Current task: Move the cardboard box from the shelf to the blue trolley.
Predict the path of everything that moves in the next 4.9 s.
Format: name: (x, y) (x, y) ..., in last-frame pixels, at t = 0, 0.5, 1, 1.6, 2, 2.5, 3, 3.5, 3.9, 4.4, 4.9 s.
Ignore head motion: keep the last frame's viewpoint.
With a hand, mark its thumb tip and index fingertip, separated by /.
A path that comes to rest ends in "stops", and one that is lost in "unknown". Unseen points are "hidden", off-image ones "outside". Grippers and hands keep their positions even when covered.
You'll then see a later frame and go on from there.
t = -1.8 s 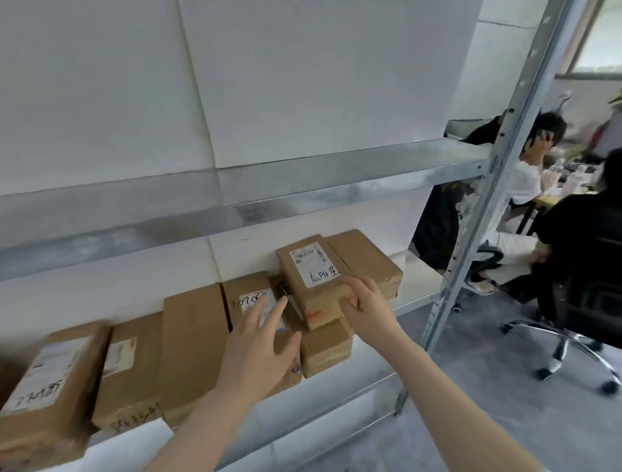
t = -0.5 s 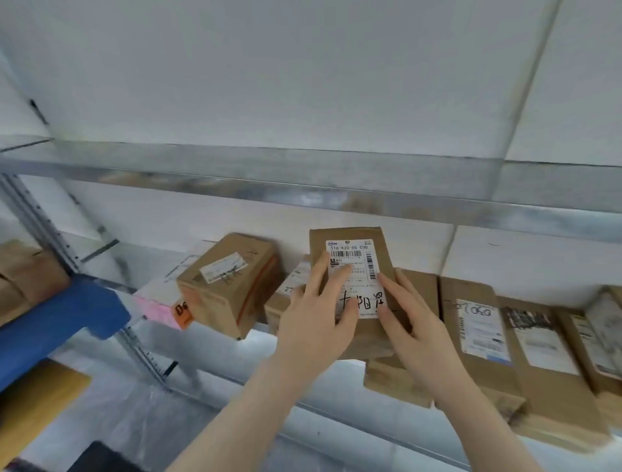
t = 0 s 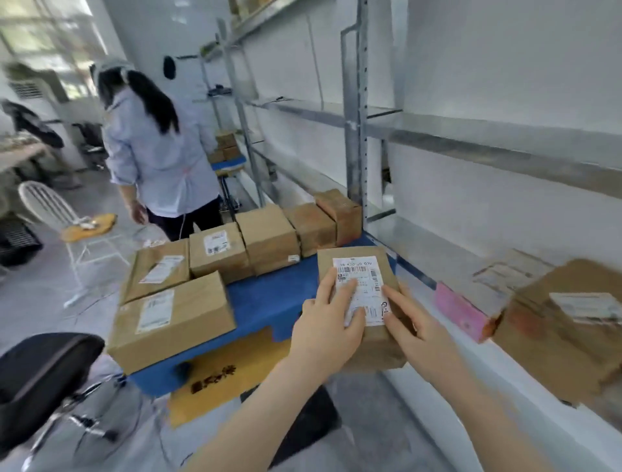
cardboard box with large white label and handwritten characters: (360, 304) (269, 282) (262, 285) (270, 287) (264, 284) (263, 282) (260, 281) (258, 281) (249, 284) stops
left hand: (363, 305)/(354, 273) (271, 281)/(260, 266) (268, 281)/(254, 271) (240, 279)/(235, 269) (236, 282)/(232, 271) (237, 278)/(232, 268) (237, 280)/(231, 268) (236, 279)/(231, 267) (302, 253)/(300, 233) (605, 357)/outside unknown
right hand: (383, 313)/(380, 284) (286, 276)/(278, 262) (276, 272)/(264, 261) (284, 263)/(273, 248) (273, 266)/(272, 253) (270, 267)/(272, 251) (268, 266)/(269, 251) (269, 262)/(270, 248) (336, 247)/(339, 235) outside unknown

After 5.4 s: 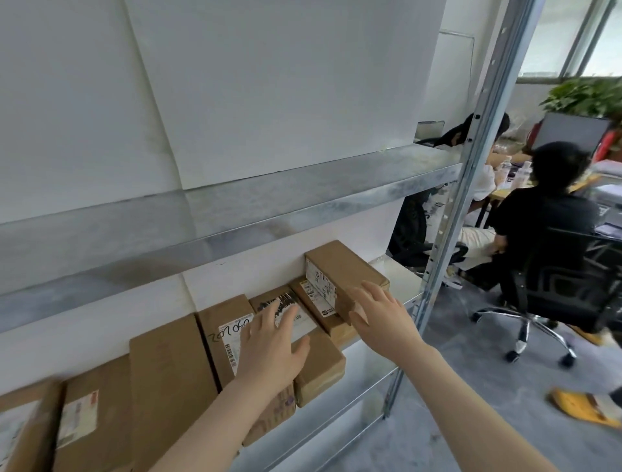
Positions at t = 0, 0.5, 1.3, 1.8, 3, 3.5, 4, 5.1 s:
plain-topped cardboard box with side label: (344, 277) (341, 278) (334, 286) (219, 336) hidden hidden hidden hidden
left hand: (306, 330)/(295, 301) (336, 294)/(325, 276) (342, 276)/(327, 260) (225, 331)/(190, 311) unknown
right hand: (352, 309)/(347, 284) (366, 279)/(359, 261) (348, 274)/(337, 257) (234, 322)/(210, 299) unknown

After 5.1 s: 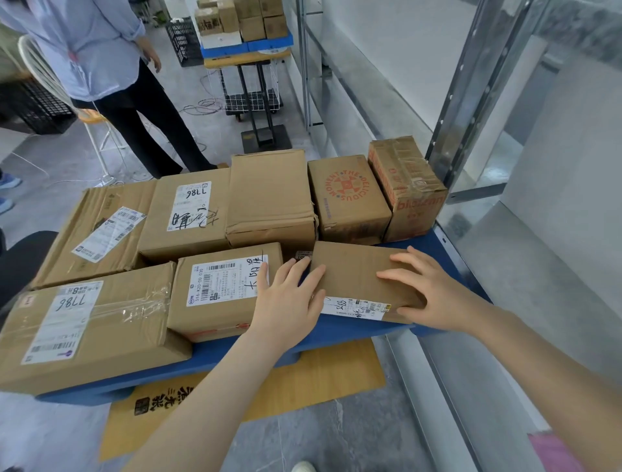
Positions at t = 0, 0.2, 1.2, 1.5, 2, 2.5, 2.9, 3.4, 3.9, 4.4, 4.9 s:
plain-topped cardboard box with side label: (362, 280) (346, 279) (337, 269) (353, 262) stops
white and pink box: (554, 453) (554, 453) (554, 453) (554, 453) (554, 453) (554, 453) outside outside outside (525, 340) (30, 215)
left hand: (320, 287)/(320, 262) (320, 288)/(319, 264) (323, 289)/(318, 259) (406, 281)/(407, 244) outside outside outside outside outside (480, 334)/(499, 283) (48, 232)/(37, 183)
right hand: (396, 311)/(379, 273) (381, 301)/(359, 269) (364, 286)/(353, 255) (467, 308)/(497, 261) outside outside outside outside outside (510, 383)/(529, 325) (75, 250)/(78, 202)

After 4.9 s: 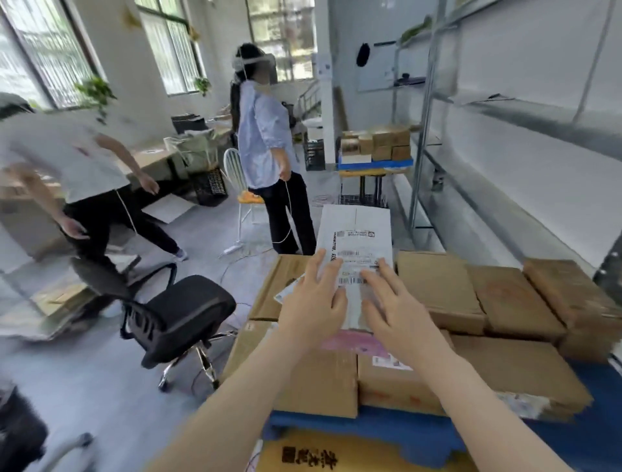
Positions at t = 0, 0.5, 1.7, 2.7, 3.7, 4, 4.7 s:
white and pink box: (354, 274) (283, 262) hidden hidden (280, 266) stops
cardboard box with tilted label and red print: hidden hidden hidden hidden (380, 263) (344, 256) (341, 249)
left hand: (343, 286)/(340, 255) (274, 265)/(276, 250) outside unknown
right hand: (365, 301)/(362, 271) (286, 269)/(287, 256) outside unknown

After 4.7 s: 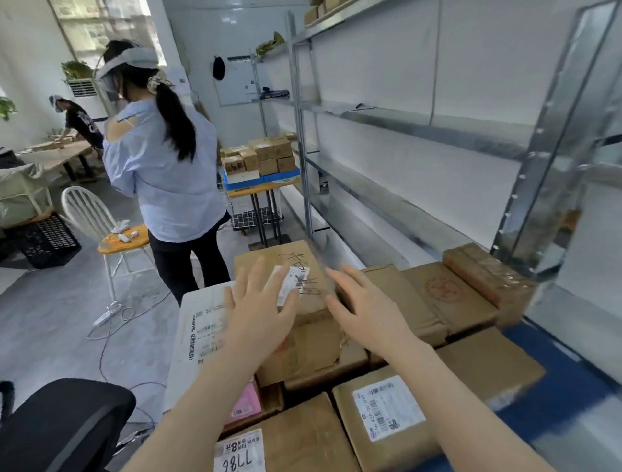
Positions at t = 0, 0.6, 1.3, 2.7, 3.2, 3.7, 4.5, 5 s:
narrow cardboard box with handwritten numbers on label: hidden hidden hidden (564, 333) (366, 281) (351, 294) (343, 294) hidden
left hand: (293, 288)/(288, 262) outside unknown
right hand: (327, 295)/(326, 266) outside unknown

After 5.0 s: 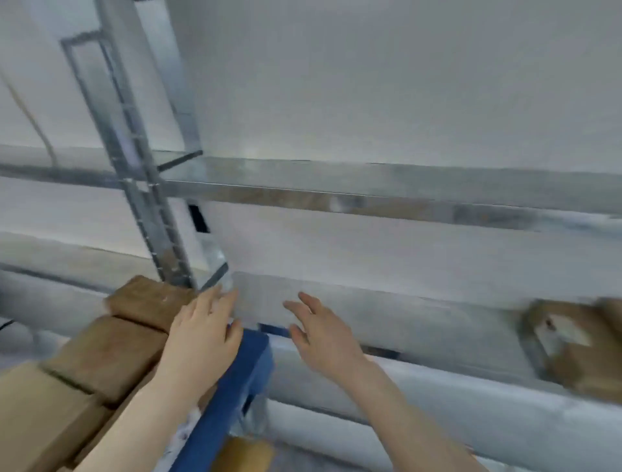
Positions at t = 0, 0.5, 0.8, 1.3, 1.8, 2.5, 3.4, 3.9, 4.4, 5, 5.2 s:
small taped cardboard box with red and white sticker: (571, 346) (571, 346) (571, 346) (559, 347) (542, 355) (216, 364) outside outside hidden hidden hidden
left hand: (236, 322)/(235, 290) (555, 368)/(557, 337) (588, 364)/(576, 336) (570, 344)/(562, 325) (546, 354)/(538, 333) (209, 379)/(191, 344) outside outside (305, 313)/(292, 294) outside outside
right hand: (293, 322)/(286, 296) outside outside/(616, 343) (591, 351)/(584, 329) (570, 363)/(559, 337) (237, 368)/(215, 334) (10, 390)/outside (32, 382)/(11, 365) (415, 337)/(406, 317) outside outside

